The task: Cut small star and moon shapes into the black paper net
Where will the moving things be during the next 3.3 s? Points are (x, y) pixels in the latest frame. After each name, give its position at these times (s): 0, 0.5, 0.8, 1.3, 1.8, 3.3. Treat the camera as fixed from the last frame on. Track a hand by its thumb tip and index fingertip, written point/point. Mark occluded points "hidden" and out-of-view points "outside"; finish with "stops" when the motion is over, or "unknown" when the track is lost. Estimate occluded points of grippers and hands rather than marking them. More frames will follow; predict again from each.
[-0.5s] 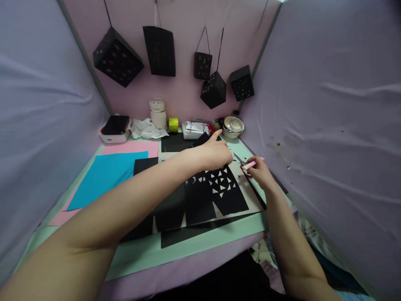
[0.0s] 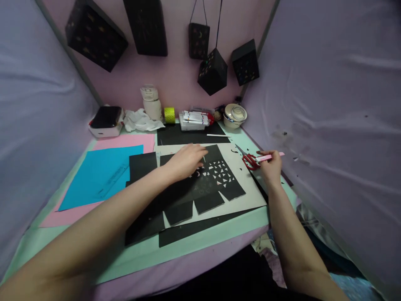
pink craft knife: (268, 157) (256, 161) (248, 163) (244, 165) (236, 170) (223, 171)
left hand: (202, 164)/(209, 155) (203, 186)/(203, 178) (203, 186)/(207, 174) (203, 186)/(209, 174) (204, 188)/(208, 175) (205, 189)/(207, 179)

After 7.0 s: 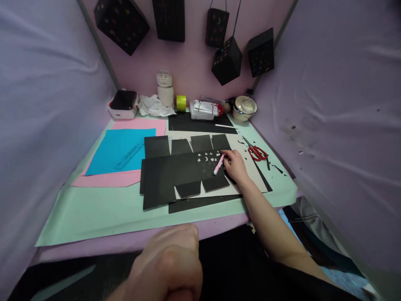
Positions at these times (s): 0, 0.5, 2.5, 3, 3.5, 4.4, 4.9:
pink craft knife: (219, 164) (220, 161) hidden hidden hidden (248, 135) (239, 148)

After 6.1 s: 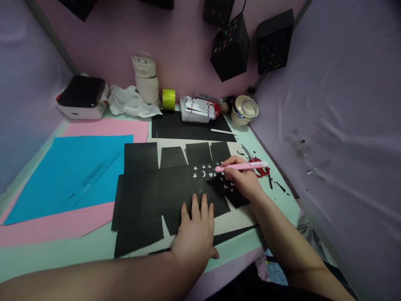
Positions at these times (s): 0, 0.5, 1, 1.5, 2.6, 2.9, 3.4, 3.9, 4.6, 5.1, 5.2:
pink craft knife: (228, 172) (222, 169) (226, 173) (222, 173) (222, 170) (222, 169) (223, 170) (223, 171) (220, 171) stops
left hand: (220, 255)/(213, 206) (214, 251)/(212, 209) (215, 239)/(213, 210) (213, 235)/(213, 211) (212, 231)/(213, 211) (213, 232)/(213, 210) (215, 241)/(213, 211) (215, 248)/(213, 209) (213, 245)/(213, 211) (215, 242)/(213, 211) (215, 240)/(213, 211)

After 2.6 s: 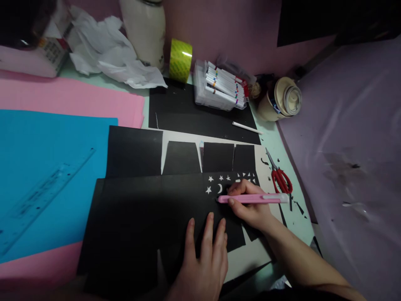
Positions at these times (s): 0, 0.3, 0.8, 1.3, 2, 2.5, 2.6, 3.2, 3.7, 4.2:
pink craft knife: (253, 198) (254, 198) (255, 199) (259, 204) (254, 203) (254, 202) (254, 201) (255, 199) (254, 207) (255, 213)
left hand: (225, 272)/(226, 241) (227, 274)/(227, 241) (228, 285)/(227, 241) (228, 295)/(228, 240) (225, 288)/(227, 241) (228, 287)/(227, 241) (228, 284)/(227, 241) (227, 292)/(228, 241) outside/(230, 237) (222, 300)/(230, 238)
right hand: (227, 200)/(235, 201) (228, 198)/(236, 200) (228, 198)/(236, 201) (230, 205)/(228, 203) (229, 205)/(227, 204) (229, 204)/(226, 204) (228, 204)/(226, 203) (229, 202)/(228, 201) (225, 202)/(228, 205) (227, 204)/(224, 204)

